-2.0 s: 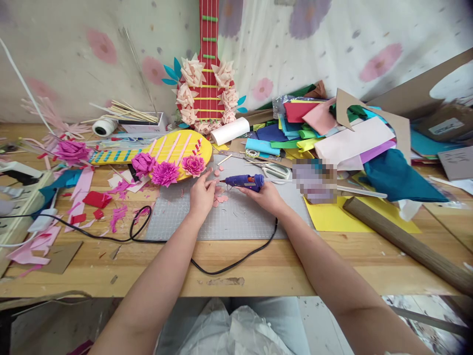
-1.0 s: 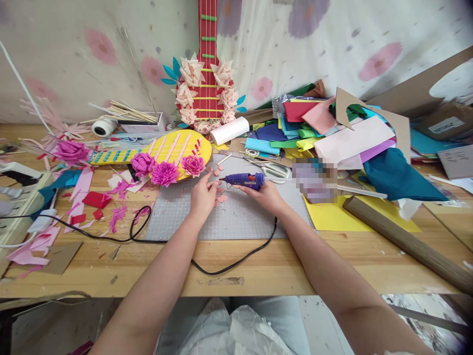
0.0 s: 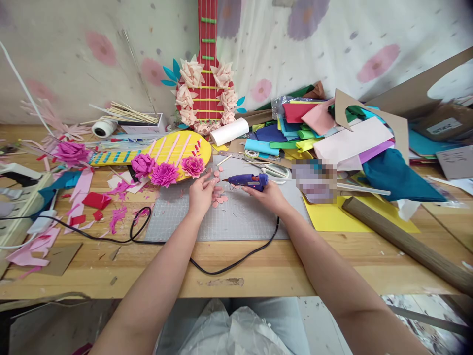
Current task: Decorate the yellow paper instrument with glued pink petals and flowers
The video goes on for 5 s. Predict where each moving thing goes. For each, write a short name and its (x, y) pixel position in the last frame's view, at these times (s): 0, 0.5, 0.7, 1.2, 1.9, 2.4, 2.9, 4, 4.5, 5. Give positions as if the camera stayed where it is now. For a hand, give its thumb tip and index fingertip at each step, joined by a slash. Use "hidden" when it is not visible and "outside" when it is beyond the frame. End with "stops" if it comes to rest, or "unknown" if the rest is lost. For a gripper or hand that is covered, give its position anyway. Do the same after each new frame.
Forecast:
blue hot glue gun: (250, 180) (258, 169) stops
small pink paper petal: (217, 180) (217, 176) (216, 175) (212, 171) (165, 165) hidden hidden hidden hidden hidden
left hand: (218, 179)/(213, 172) (221, 179)/(219, 180) (221, 177)/(217, 179) (207, 167)/(203, 168) (168, 164)/(160, 156) (176, 170)/(170, 161) (185, 170)/(179, 166) (187, 170)/(178, 165) (186, 168)/(179, 161) (181, 162)/(178, 164)
right hand: (243, 188)/(244, 185) (250, 174)/(257, 180) (250, 176)/(257, 179) (247, 195)/(254, 190) (183, 169)/(179, 150) (190, 165)/(196, 148) (190, 166)/(195, 150) (190, 166)/(194, 152) (191, 166)/(193, 152) (187, 177)/(187, 154)

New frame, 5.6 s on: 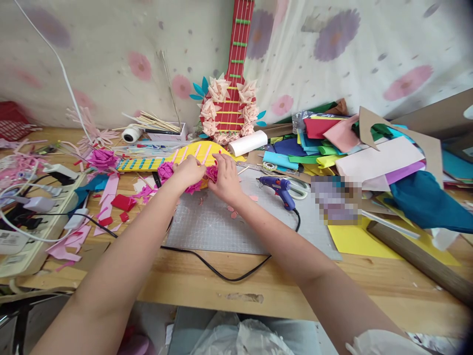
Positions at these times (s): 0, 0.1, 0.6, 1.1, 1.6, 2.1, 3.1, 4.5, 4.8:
blue hot glue gun: (279, 184) (279, 184) (279, 184) (279, 184) (279, 184) (277, 184) (286, 181) (268, 197) (265, 196)
left hand: (203, 168)/(201, 166) (204, 167)/(201, 166) (200, 161)/(199, 155) (239, 202)/(243, 202) (236, 205)/(234, 203) (232, 206)/(233, 205) (229, 202)/(231, 201) (234, 195)/(232, 196) (235, 196)/(233, 198)
right hand: (213, 179)/(211, 156) (214, 179)/(211, 156) (219, 181)/(217, 161) (266, 208)/(272, 214) (278, 201)/(291, 196) (273, 193)/(276, 194) (280, 191)/(282, 192) (261, 204)/(260, 201) (258, 203)/(256, 198)

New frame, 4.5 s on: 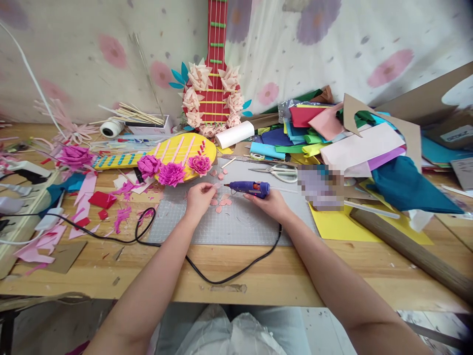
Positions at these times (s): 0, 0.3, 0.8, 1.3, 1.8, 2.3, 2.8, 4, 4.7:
blue hot glue gun: (251, 187) (248, 187) (248, 186) (248, 187) (249, 187) (248, 188) (262, 177) stops
right hand: (245, 195)/(245, 192) (242, 195)/(241, 190) (242, 194)/(240, 189) (242, 196)/(239, 190) (243, 195)/(240, 187) (242, 196)/(240, 190) (255, 183)/(258, 187) (221, 182)/(224, 180) (224, 182)/(227, 180)

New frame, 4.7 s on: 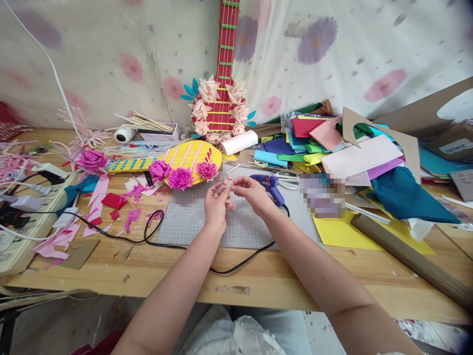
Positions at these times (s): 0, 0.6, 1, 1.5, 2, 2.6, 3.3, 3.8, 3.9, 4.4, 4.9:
small pink paper petal: (228, 183) (229, 184) (230, 177) (221, 179) (215, 178) (211, 177) hidden hidden hidden hidden hidden
left hand: (231, 186)/(222, 185) (225, 184)/(213, 185) (220, 177)/(217, 151) (214, 170)/(214, 149) (212, 169)/(212, 150) (213, 169)/(212, 151) (210, 175)/(215, 153) (209, 175)/(217, 153) (208, 176)/(217, 153) (215, 182)/(225, 163) (234, 203)/(226, 199)
right hand: (231, 187)/(233, 185) (233, 185)/(240, 178) (235, 176)/(238, 168) (222, 178)/(230, 173) (214, 176)/(224, 171) (214, 174)/(223, 170) (217, 173)/(223, 169) (219, 172)/(223, 167) (219, 172)/(223, 167) (234, 182)/(239, 185) (272, 207)/(284, 214)

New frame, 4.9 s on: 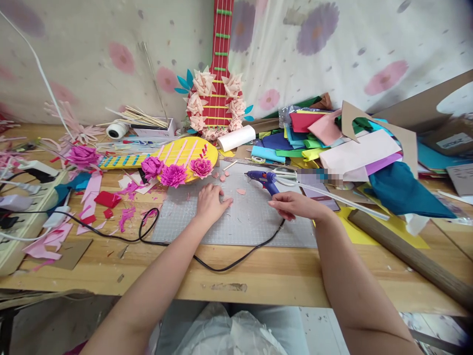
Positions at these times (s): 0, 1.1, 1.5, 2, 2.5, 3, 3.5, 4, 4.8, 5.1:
blue hot glue gun: (265, 177) (257, 184) (256, 186) (252, 190) (251, 189) (250, 188) (256, 185) (264, 178) stops
small pink paper petal: hidden (221, 193) (222, 191) (223, 190) (222, 191) (223, 190) (222, 190) (220, 189) (228, 179) (224, 179)
left hand: (231, 200)/(223, 196) (224, 191)/(221, 196) (223, 189)/(221, 196) (223, 190)/(221, 196) (223, 190)/(221, 195) (223, 192)/(222, 196) (224, 190)/(221, 197) (222, 188)/(218, 194) (231, 180)/(231, 180) (227, 178)/(229, 178)
right hand: (268, 204)/(280, 211) (251, 191)/(253, 197) (250, 194)/(250, 196) (246, 197)/(244, 194) (246, 197)/(244, 193) (244, 196)/(242, 192) (249, 193)/(249, 193) (257, 184)/(260, 188) (247, 193)/(256, 199) (226, 181)/(231, 180)

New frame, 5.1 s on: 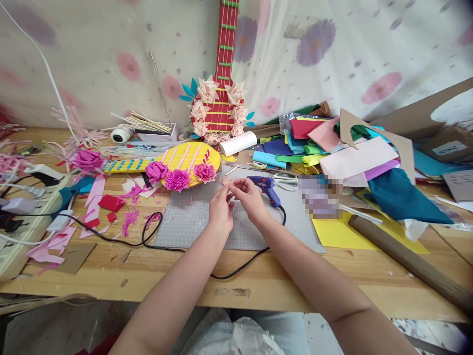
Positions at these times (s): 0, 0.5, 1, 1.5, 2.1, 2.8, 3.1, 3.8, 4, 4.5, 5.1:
small pink paper petal: (228, 183) (225, 181) (227, 180) (219, 176) (213, 176) (211, 175) hidden hidden hidden hidden hidden
left hand: (231, 183)/(232, 182) (229, 181)/(230, 180) (217, 181)/(208, 163) (208, 168)/(199, 149) (208, 170)/(198, 153) (208, 169)/(198, 154) (208, 169)/(198, 154) (208, 169)/(200, 154) (210, 169)/(204, 154) (233, 199)/(232, 202) (233, 197)/(234, 193)
right hand: (229, 186)/(235, 184) (225, 180)/(228, 183) (231, 176)/(236, 175) (223, 176)/(226, 168) (216, 174)/(221, 167) (214, 170)/(218, 166) (217, 166)/(219, 164) (219, 168)/(219, 167) (225, 170)/(228, 167) (263, 209)/(267, 213) (263, 195)/(265, 188)

